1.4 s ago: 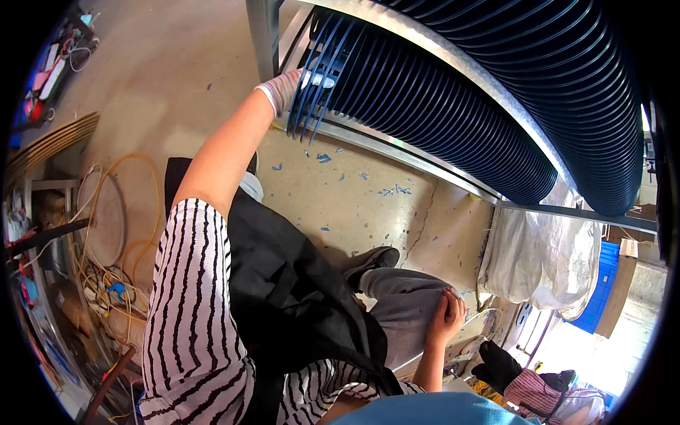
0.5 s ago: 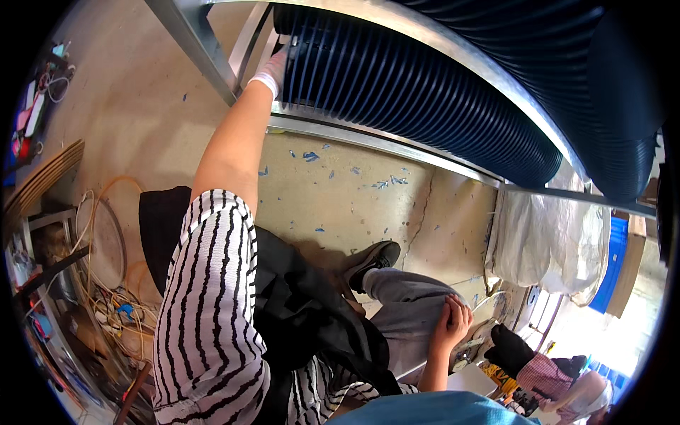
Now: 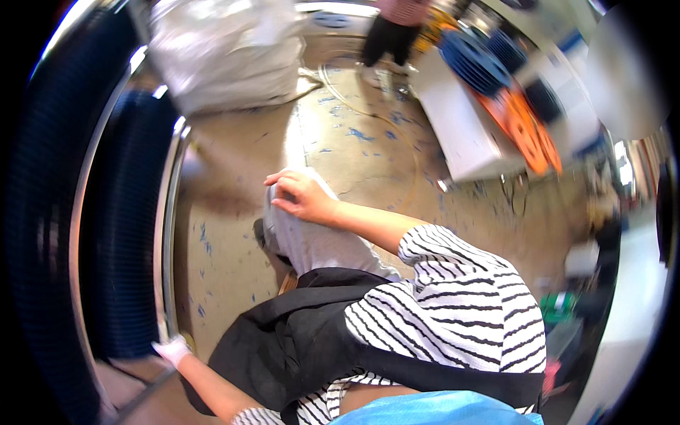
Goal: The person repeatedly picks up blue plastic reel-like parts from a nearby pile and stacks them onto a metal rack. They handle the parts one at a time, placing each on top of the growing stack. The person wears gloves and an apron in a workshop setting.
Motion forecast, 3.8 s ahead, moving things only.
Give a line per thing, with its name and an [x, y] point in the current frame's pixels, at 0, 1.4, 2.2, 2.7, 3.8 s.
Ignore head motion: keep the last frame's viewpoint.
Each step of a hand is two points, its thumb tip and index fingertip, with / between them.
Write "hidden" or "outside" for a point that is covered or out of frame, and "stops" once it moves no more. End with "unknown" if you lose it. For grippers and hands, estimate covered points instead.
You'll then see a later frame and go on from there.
blue plastic reel: [475, 58] [472, 54] [490, 46] [422, 70] [207, 302]
left hand: [148, 338]/[154, 332] [160, 318]/[168, 318] [178, 292]/[184, 293] [212, 199]/[234, 184] [172, 297]/[175, 280]
right hand: [279, 203]/[287, 197] [432, 51]/[446, 41] [493, 56]/[492, 53] [475, 122]/[471, 115] [294, 186]/[278, 207]

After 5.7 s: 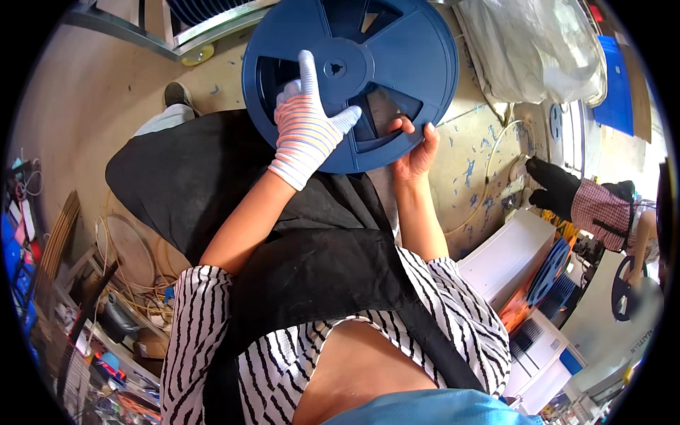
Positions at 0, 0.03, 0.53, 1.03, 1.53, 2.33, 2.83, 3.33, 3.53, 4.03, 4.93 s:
blue plastic reel: [340, 70] [342, 70] [343, 69] [340, 91] [343, 89] [342, 90] [342, 90] [341, 91] [341, 89] [338, 88] [329, 96]
left hand: [351, 113]/[299, 50] [350, 113]/[297, 49] [320, 93]/[297, 47] [368, 92]/[358, 83] [366, 89]/[357, 85] [366, 92]/[357, 85] [354, 101]/[362, 92] [353, 106]/[365, 99] [350, 109]/[369, 99] [353, 107]/[362, 97] [333, 118]/[290, 82]
right hand: [431, 126]/[413, 104] [433, 126]/[414, 105] [433, 127]/[416, 108] [416, 125]/[410, 102] [413, 125]/[410, 100] [413, 126]/[411, 101] [414, 128]/[414, 103] [414, 129]/[412, 104] [415, 130]/[413, 105] [417, 128]/[411, 105] [424, 130]/[416, 108]

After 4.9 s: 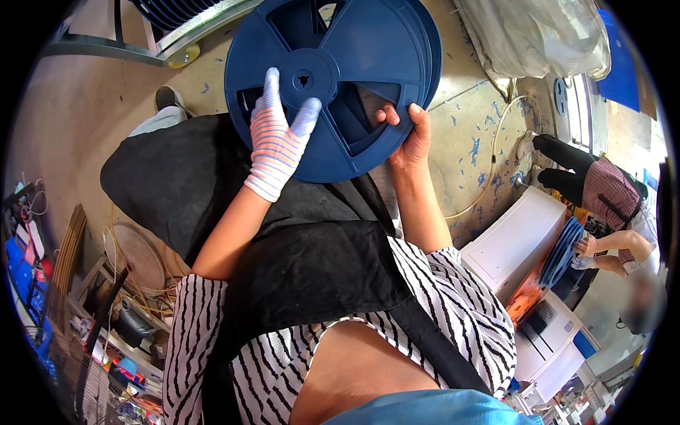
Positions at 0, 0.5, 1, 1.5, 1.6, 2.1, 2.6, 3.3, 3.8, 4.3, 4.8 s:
blue plastic reel: [310, 81] [301, 69] [154, 117] [168, 107] [163, 112] [136, 117] [133, 118] [165, 75] [346, 53] [177, 74] [175, 81]
blue plastic reel: hidden [372, 73] [346, 68] [363, 73] [357, 73] [382, 67] [386, 49] [378, 51] [378, 62] [186, 61] [172, 68]
blue plastic reel: hidden hidden hidden hidden hidden hidden hidden hidden [448, 67] [383, 62] [372, 62]
left hand: [317, 103]/[270, 72] [282, 88]/[248, 51] [150, 163]/[180, 102] [160, 167]/[192, 98] [159, 170]/[191, 100] [137, 171]/[167, 103] [127, 160]/[164, 98] [193, 109]/[190, 71] [349, 89]/[325, 29] [181, 101]/[226, 59] [164, 109]/[210, 57]
right hand: [414, 105]/[405, 84] [422, 101]/[409, 77] [457, 111]/[437, 95] [466, 122]/[445, 104] [466, 121]/[446, 105] [477, 123]/[467, 112] [476, 118]/[466, 112] [471, 117]/[463, 106] [446, 106]/[441, 89] [446, 105]/[431, 94] [460, 109]/[441, 99]

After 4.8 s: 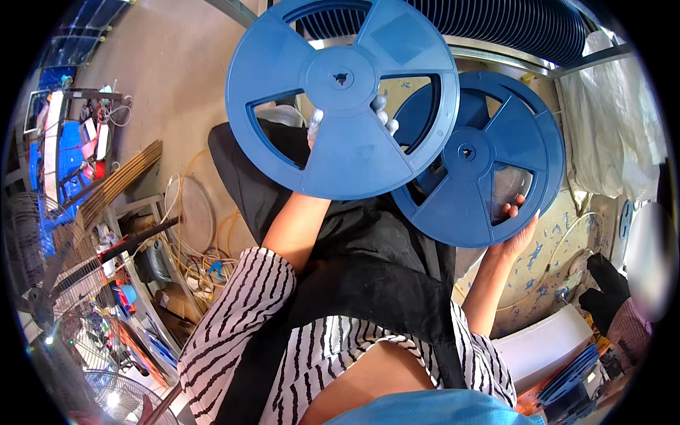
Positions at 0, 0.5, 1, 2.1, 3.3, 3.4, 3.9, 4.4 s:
blue plastic reel: [340, 93] [340, 93] [309, 92] [321, 97] [444, 117] [431, 108] [318, 95] [454, 137]
blue plastic reel: [341, 81] [339, 80] [303, 86] [322, 87] [467, 135] [453, 122] [333, 88] [491, 163]
blue plastic reel: [470, 154] [474, 155] [483, 153] [498, 140] [494, 153] [475, 136] [348, 83] [513, 185]
blue plastic reel: [483, 147] [487, 152] [484, 161] [494, 148] [521, 156] [503, 146] [492, 143] [526, 200]
left hand: [323, 111]/[373, 89] [311, 116]/[363, 86] [277, 119]/[330, 91] [301, 116]/[346, 96] [448, 146]/[434, 87] [437, 142]/[426, 91] [346, 123]/[354, 101] [455, 157]/[442, 93]
right hand: [537, 211]/[526, 197] [541, 213]/[529, 200] [545, 222]/[538, 206] [534, 226]/[533, 213] [483, 208]/[492, 183] [492, 209]/[497, 184] [528, 212]/[520, 195] [538, 237]/[527, 204]

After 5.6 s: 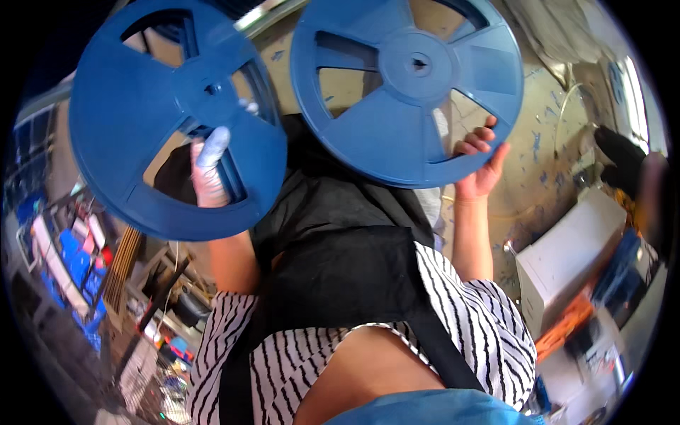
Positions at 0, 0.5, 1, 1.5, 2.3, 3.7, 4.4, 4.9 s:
blue plastic reel: [186, 112] [169, 152] [193, 87] [170, 54] [184, 27] hidden hidden hidden
blue plastic reel: [204, 93] [162, 141] [200, 75] [174, 44] [193, 18] hidden hidden hidden
blue plastic reel: [416, 66] [419, 23] [396, 28] [407, 34] [406, 40] [262, 41] [220, 100] [168, 163]
blue plastic reel: [409, 79] [417, 39] [400, 38] [410, 42] [408, 46] [272, 47] [218, 83] [302, 36]
left hand: [222, 129]/[227, 98] [170, 188]/[195, 128] [203, 93]/[197, 82] [165, 50]/[182, 43] [155, 33]/[173, 26] [194, 158]/[183, 144] [251, 108]/[213, 95] [178, 192]/[185, 143]
right hand: [511, 146]/[491, 116] [529, 110]/[503, 73] [508, 68]/[478, 41] [519, 61]/[484, 40] [515, 58]/[482, 39] [408, 16]/[350, 5] [256, 134]/[262, 76] [379, 28]/[355, 21]

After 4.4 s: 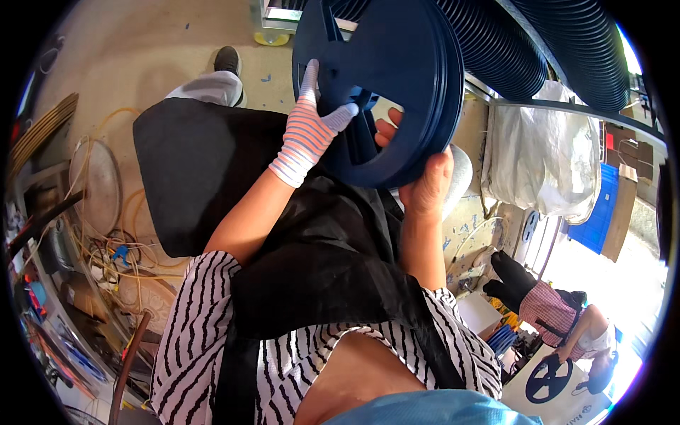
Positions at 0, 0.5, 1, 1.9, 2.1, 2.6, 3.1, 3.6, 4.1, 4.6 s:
blue plastic reel: [359, 81] [238, 70] [190, 77] [267, 64] [303, 73] [280, 74] [286, 39] outside outside outside
blue plastic reel: [409, 85] [432, 102] [423, 97] [312, 58] [325, 67] [294, 66] [312, 40] outside outside outside
left hand: [356, 105]/[315, 60] [220, 107]/[273, 71] [163, 133]/[222, 78] [305, 94]/[314, 78] [317, 95]/[345, 78] [279, 101]/[317, 74] [287, 61]/[268, 34] [296, 11]/outside outside outside
right hand: [453, 157]/[414, 105] [488, 148]/[461, 123] [483, 164]/[472, 143] [363, 148]/[361, 110] [265, 199]/[277, 128] [422, 146]/[430, 124] [315, 98]/[318, 61] [310, 7]/outside outside outside

